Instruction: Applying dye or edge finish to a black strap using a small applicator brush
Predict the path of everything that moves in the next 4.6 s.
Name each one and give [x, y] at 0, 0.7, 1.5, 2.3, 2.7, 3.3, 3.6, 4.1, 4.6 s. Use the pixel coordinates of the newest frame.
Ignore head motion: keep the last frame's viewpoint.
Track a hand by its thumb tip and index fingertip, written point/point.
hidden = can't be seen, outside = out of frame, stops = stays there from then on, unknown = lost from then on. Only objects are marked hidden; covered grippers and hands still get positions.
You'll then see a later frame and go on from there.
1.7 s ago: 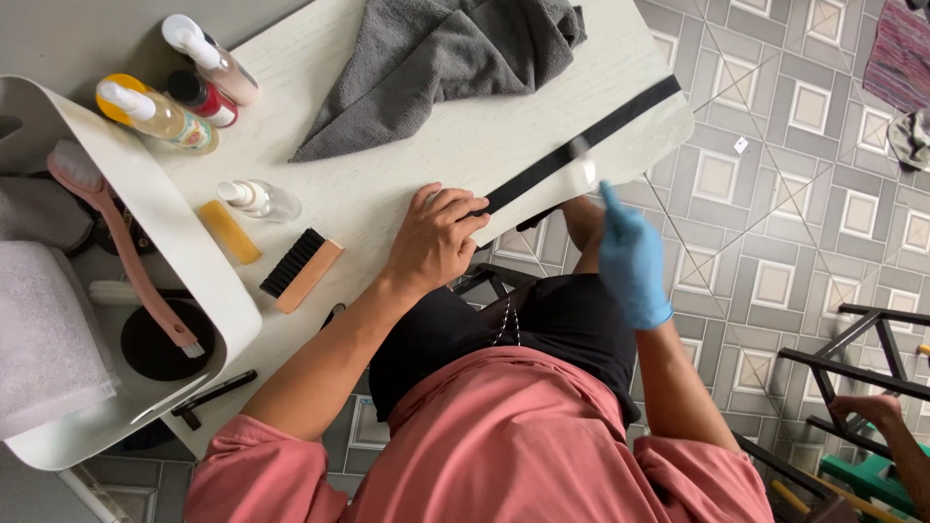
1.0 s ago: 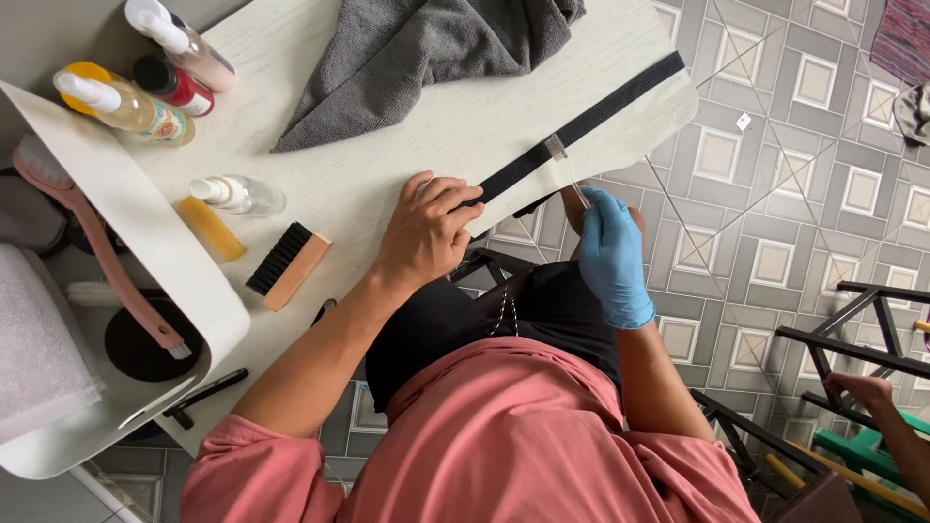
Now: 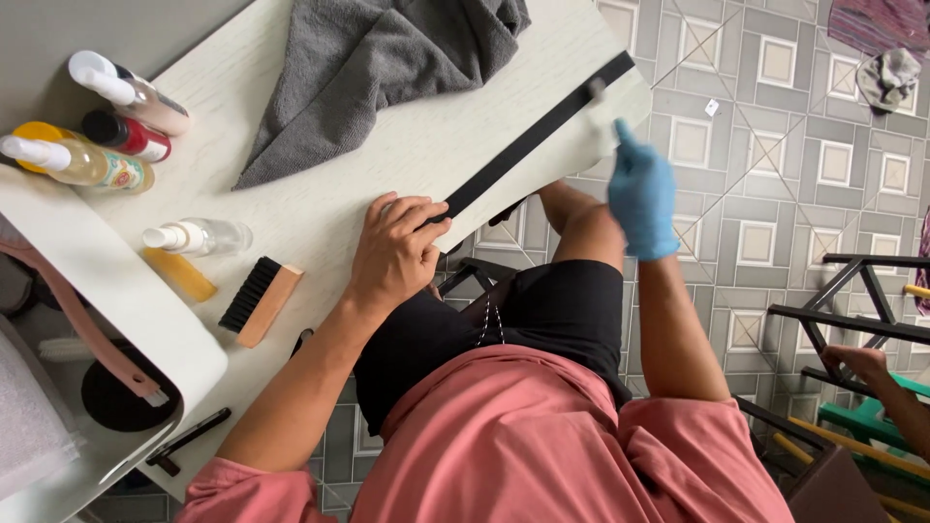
clear-handled toothbrush: [607, 116] [517, 175] [565, 137] [453, 77] [418, 79] stops
small clear spray bottle: [203, 237] [203, 237] [203, 237] [203, 237] [203, 237] [533, 204] [509, 209] [616, 137] [568, 111]
black strap: [529, 141] [531, 142] [532, 141] [505, 162] [529, 148] [520, 153] [526, 146] [524, 149] [513, 158]
left hand: [419, 241]/[446, 222] [418, 240]/[447, 223] [419, 238]/[448, 221] [433, 237]/[448, 223] [446, 226]/[457, 218] [433, 243]/[449, 229] stops
right hand: [619, 153]/[613, 121] [540, 200]/[530, 190] [578, 176]/[571, 140] [478, 116]/[458, 76] [198, 307]/[154, 213] [500, 222]/[499, 157] [497, 225]/[491, 175] [607, 141]/[609, 110] [564, 132]/[578, 56]

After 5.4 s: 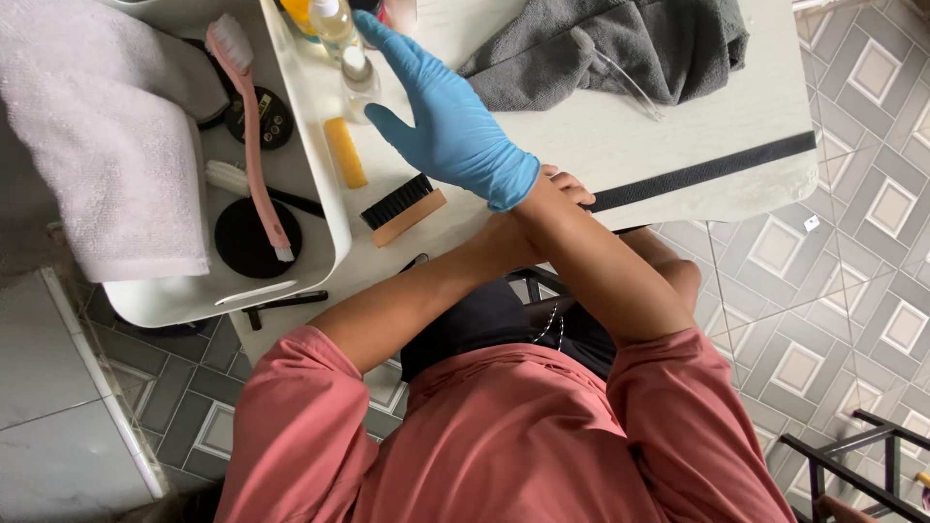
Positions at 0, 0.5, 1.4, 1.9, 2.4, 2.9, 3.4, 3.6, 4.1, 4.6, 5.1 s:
clear-handled toothbrush: [618, 71] [614, 74] [625, 225] [697, 193] [683, 212] [631, 228] [692, 201] [807, 167] [769, 173] [817, 176] [753, 190]
left hand: [546, 229]/[537, 237] [562, 224]/[584, 217] stops
right hand: [369, 107]/[361, 19] [626, 94]/[632, 83] [647, 259]/[641, 230] [702, 238]/[707, 202] [681, 240]/[687, 215] [651, 264]/[646, 234] [708, 235]/[701, 217] [811, 199]/[812, 173] [759, 213]/[750, 186] [814, 211]/[823, 182] [753, 232]/[762, 199]

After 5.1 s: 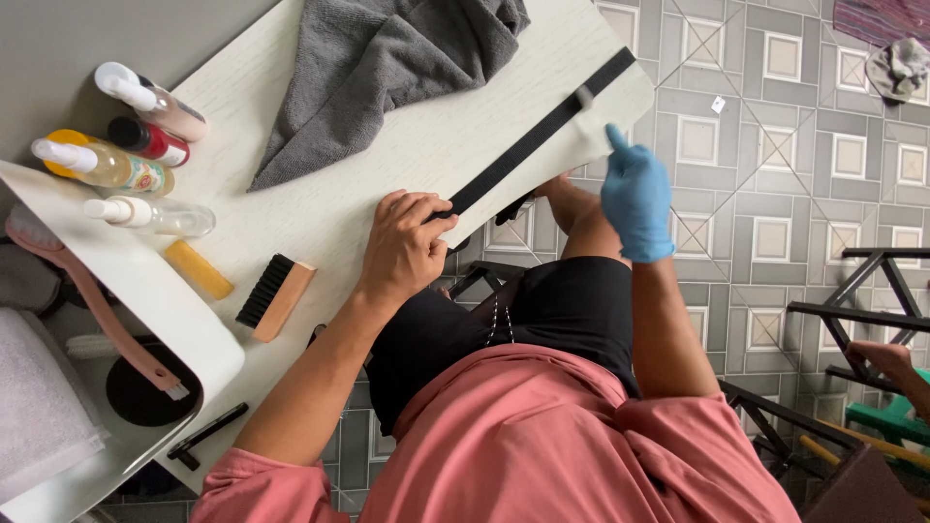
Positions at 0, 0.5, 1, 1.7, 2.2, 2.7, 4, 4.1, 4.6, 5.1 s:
clear-handled toothbrush: [597, 122] [535, 175] [484, 229] [539, 173] [483, 229] [543, 170] [586, 140] [529, 182] [492, 219] [534, 176]
right hand: [613, 160]/[606, 127] [553, 210]/[541, 182] [516, 255]/[497, 230] [554, 207]/[544, 180] [507, 261]/[494, 231] [564, 205]/[553, 176] [599, 179]/[593, 148] [540, 210]/[533, 184] [517, 247]/[503, 220] [548, 202]/[543, 191]

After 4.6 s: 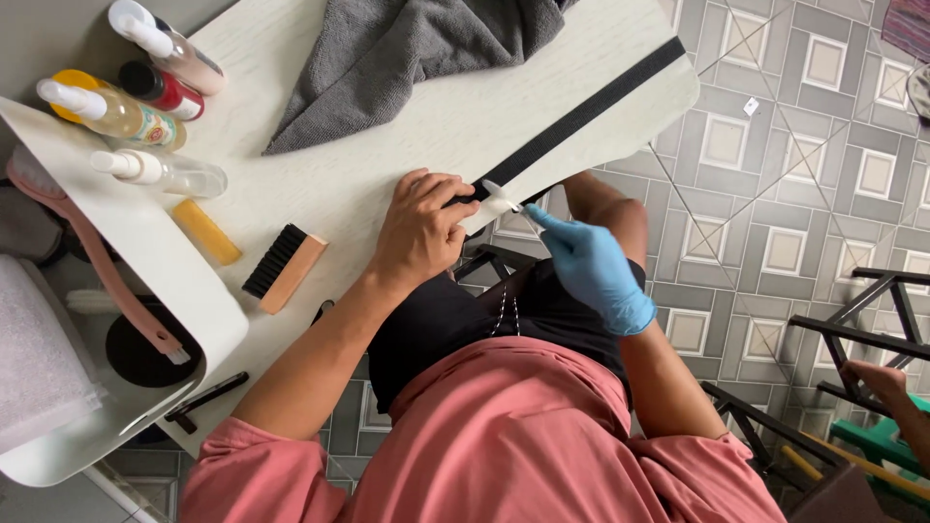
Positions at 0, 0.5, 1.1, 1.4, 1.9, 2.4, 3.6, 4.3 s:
clear-handled toothbrush: [514, 206] [564, 165] [576, 161] [632, 136] [575, 151] [602, 136] [588, 74] hidden
black strap: [577, 118] [572, 123] [540, 150] [550, 140] [570, 124] [572, 125] [540, 145] [594, 130]
left hand: [447, 222]/[475, 206] [447, 222]/[476, 207] [450, 219]/[475, 210] [448, 219]/[474, 210] [445, 221]/[474, 209] [445, 223]/[473, 208] [494, 240]/[499, 245] [502, 274]/[509, 268]
right hand: [537, 237]/[526, 208] [575, 194]/[570, 182] [592, 206]/[590, 169] [643, 177]/[641, 146] [591, 197]/[584, 165] [605, 186]/[611, 150] [542, 130]/[546, 167] [669, 18]/[640, 27]

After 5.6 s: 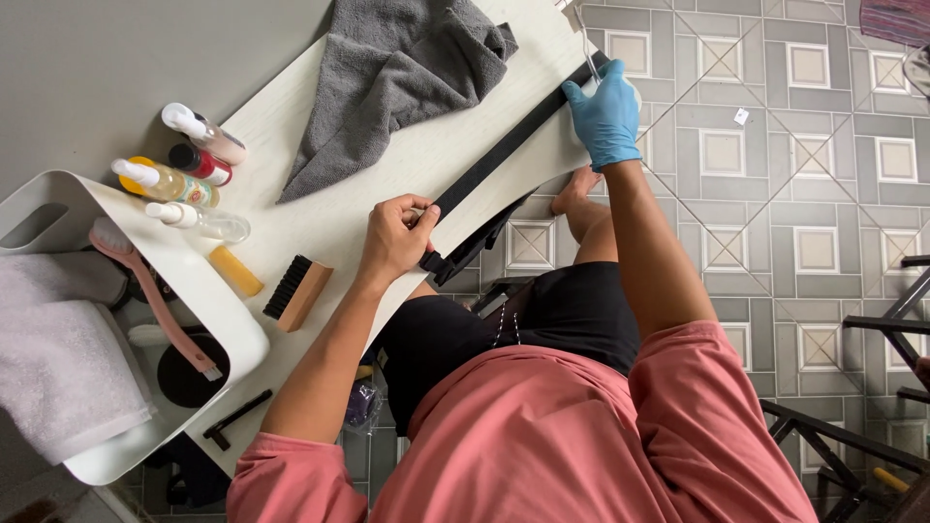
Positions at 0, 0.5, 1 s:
clear-handled toothbrush: [586, 46] [582, 103] [540, 147]
right hand: [567, 81]/[599, 71] [601, 138]/[592, 107] [566, 181]/[559, 153]

